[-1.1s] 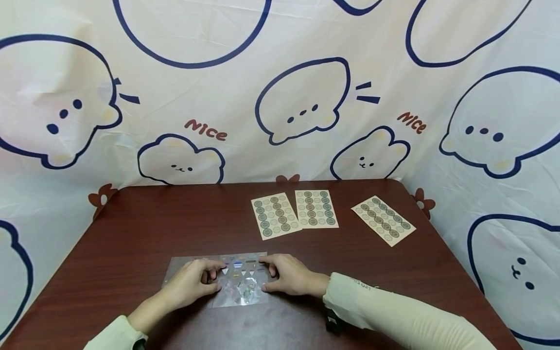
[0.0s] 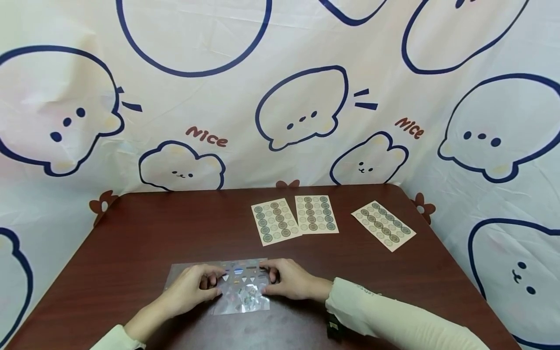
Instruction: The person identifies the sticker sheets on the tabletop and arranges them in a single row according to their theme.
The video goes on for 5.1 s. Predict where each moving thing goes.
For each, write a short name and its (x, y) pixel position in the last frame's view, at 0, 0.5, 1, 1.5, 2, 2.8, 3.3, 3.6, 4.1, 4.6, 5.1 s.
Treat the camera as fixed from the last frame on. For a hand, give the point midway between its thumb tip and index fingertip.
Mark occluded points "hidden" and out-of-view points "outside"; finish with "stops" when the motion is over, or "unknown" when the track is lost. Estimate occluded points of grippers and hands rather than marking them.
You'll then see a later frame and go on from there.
left hand: (218, 282) (220, 273) (226, 266) (231, 262) (237, 254) (239, 242) (243, 233) (244, 229) (250, 224) (256, 224) (255, 225)
right hand: (254, 278) (256, 278) (261, 268) (263, 262) (271, 253) (279, 241) (282, 230) (282, 224) (284, 218) stops

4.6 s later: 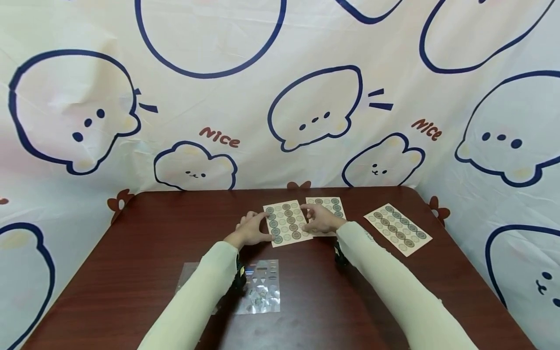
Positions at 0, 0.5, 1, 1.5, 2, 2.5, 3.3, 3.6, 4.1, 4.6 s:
left hand: (267, 225) (266, 225) (265, 226) (265, 224) (266, 224) (266, 223) (264, 217) (262, 215) (267, 217) (271, 223)

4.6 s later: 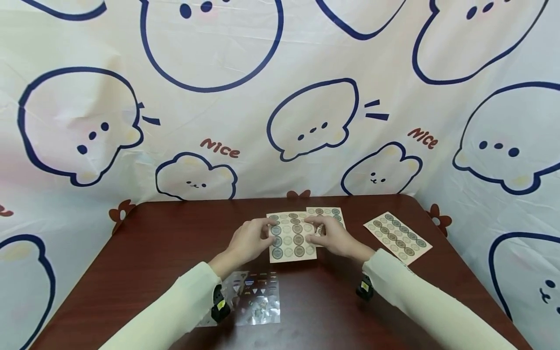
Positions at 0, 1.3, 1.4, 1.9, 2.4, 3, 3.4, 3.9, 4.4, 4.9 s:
cream sheet of round stickers: (291, 236) (300, 260) (301, 260) (302, 262) (302, 264) (304, 271) (305, 274) (305, 279) (306, 282) (306, 285)
left hand: (271, 231) (277, 254) (278, 255) (279, 256) (279, 259) (280, 265) (282, 268) (282, 273) (284, 276) (285, 279)
right hand: (299, 229) (308, 251) (309, 251) (311, 254) (311, 257) (312, 263) (312, 267) (313, 270) (314, 274) (314, 278)

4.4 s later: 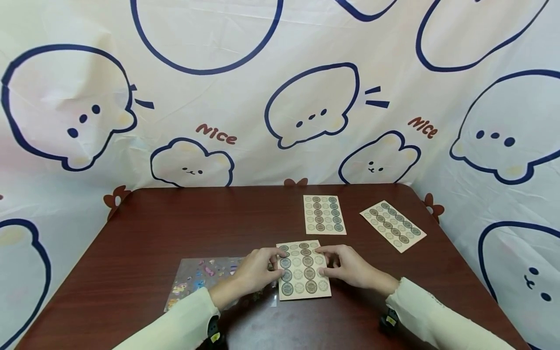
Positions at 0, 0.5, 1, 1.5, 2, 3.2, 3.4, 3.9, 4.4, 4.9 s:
left hand: (281, 263) (282, 267) (283, 271) (282, 274) stops
right hand: (311, 262) (310, 266) (311, 269) (310, 271) stops

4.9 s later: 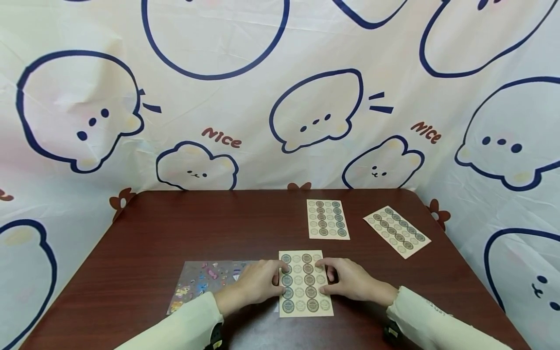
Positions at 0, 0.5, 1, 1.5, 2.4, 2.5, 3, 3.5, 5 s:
left hand: (282, 281) (279, 270) (281, 263) (280, 253) (291, 241) (293, 239) (301, 233) (302, 224) (301, 224)
right hand: (311, 278) (312, 275) (315, 260) (318, 251) (328, 235) (330, 233) (338, 225) (341, 220) (335, 221)

